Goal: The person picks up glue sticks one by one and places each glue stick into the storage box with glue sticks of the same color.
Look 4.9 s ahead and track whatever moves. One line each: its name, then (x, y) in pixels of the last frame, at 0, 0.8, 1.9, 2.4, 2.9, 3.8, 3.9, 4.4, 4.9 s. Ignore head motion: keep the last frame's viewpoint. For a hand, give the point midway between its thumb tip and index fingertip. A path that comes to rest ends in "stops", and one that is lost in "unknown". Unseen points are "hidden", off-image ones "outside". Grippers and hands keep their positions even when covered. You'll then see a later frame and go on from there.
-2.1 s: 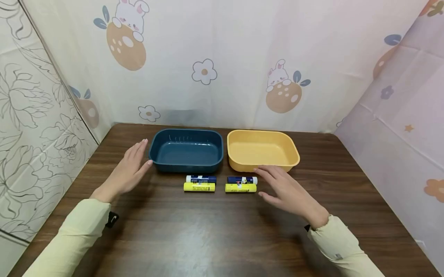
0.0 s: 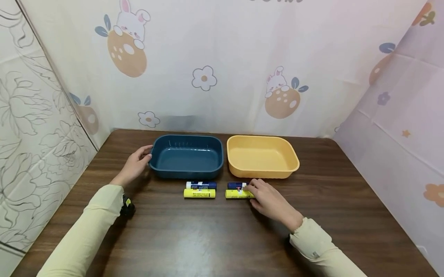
yellow glue stick: (240, 194) (240, 196) (240, 193) (243, 190) (243, 189) (250, 174) (250, 173) (256, 163) (259, 157)
right hand: (254, 197) (252, 198) (251, 195) (254, 192) (255, 191) (263, 176) (263, 174) (267, 166) (270, 158)

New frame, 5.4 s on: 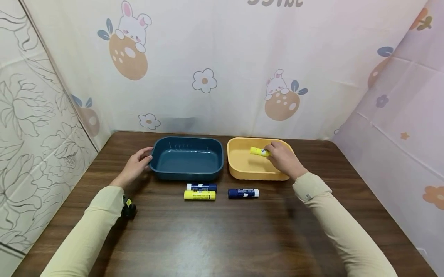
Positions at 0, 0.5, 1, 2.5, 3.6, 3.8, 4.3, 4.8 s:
right hand: (273, 155) (276, 155) (278, 156) (277, 154) (253, 175) (247, 182) (244, 194) (245, 196)

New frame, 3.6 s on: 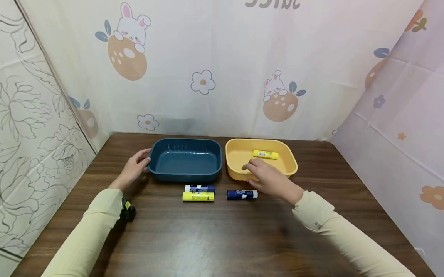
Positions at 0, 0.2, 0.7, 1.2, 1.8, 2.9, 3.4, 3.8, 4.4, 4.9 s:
blue glue stick: (242, 195) (242, 195) (239, 195) (240, 195) (239, 194) (233, 184) (227, 172) (221, 164) (212, 154) (208, 150)
right hand: (252, 176) (246, 183) (243, 195) (244, 197) (245, 196) (238, 186) (232, 174) (227, 166) (217, 156) (214, 151)

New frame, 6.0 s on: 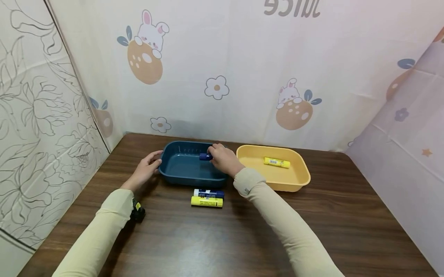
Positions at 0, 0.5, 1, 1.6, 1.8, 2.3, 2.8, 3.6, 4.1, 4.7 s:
right hand: (215, 158) (214, 159) (215, 161) (213, 161) (214, 160) (216, 160) (213, 185) (209, 203) stops

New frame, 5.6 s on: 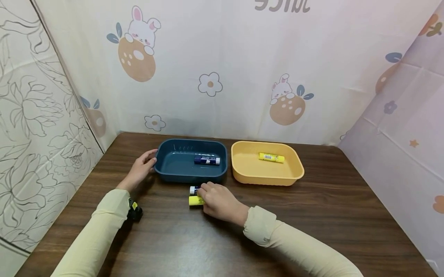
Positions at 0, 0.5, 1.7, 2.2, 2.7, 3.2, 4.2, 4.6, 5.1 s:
yellow glue stick: (201, 201) (205, 196) (231, 177) (242, 169) (252, 161) (255, 159) stops
right hand: (208, 201) (211, 197) (237, 180) (248, 171) (259, 161) stops

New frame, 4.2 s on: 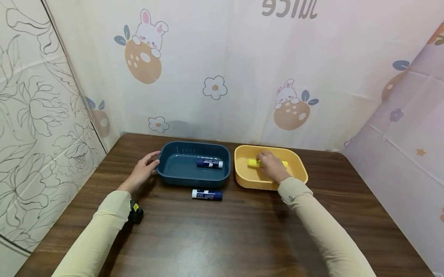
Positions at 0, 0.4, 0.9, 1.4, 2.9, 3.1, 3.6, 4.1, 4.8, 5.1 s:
right hand: (265, 165) (264, 164) (263, 164) (264, 165) (227, 181) (221, 188) (215, 195) stops

